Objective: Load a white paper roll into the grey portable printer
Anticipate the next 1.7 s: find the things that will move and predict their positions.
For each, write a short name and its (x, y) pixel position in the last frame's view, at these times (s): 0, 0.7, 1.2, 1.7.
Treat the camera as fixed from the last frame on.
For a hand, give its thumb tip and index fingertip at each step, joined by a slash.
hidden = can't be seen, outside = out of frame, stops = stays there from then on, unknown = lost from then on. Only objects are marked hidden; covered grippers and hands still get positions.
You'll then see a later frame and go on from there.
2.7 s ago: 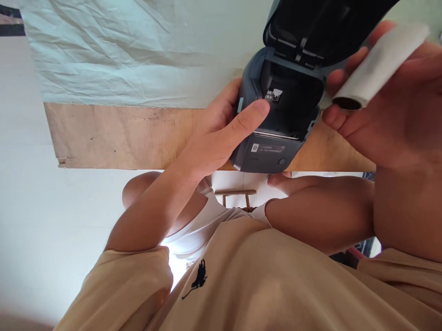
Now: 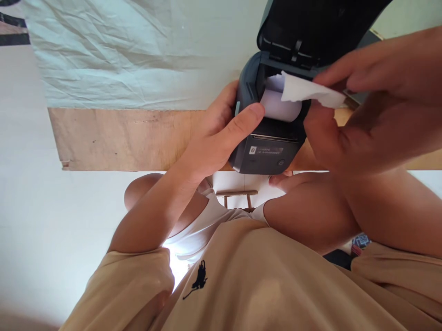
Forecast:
left hand: (268, 90)/(266, 95) (269, 137)/(255, 60) (270, 126)/(266, 81) (271, 111)/(262, 75)

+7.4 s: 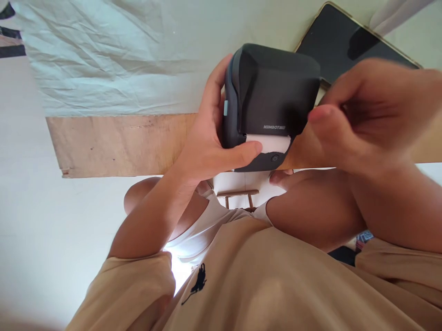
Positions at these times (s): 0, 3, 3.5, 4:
white paper roll: hidden (378, 8) (378, 8) (343, 92)
left hand: (260, 111)/(241, 55) (231, 33)/(248, 63) (248, 88)/(256, 91) (251, 84)/(261, 94)

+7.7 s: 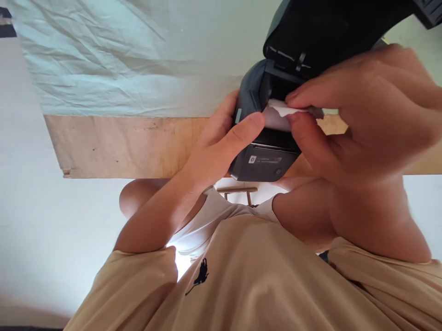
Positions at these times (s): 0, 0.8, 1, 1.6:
white paper roll: (280, 115) (278, 128) hidden hidden

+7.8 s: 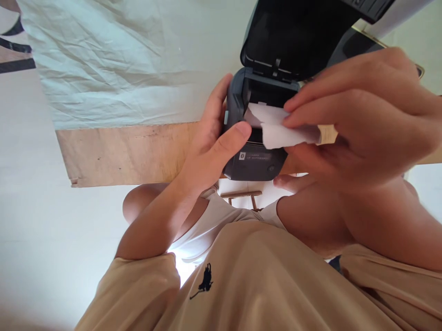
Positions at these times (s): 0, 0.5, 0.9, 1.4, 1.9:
grey portable printer: (264, 109) (265, 114) (265, 119) stops

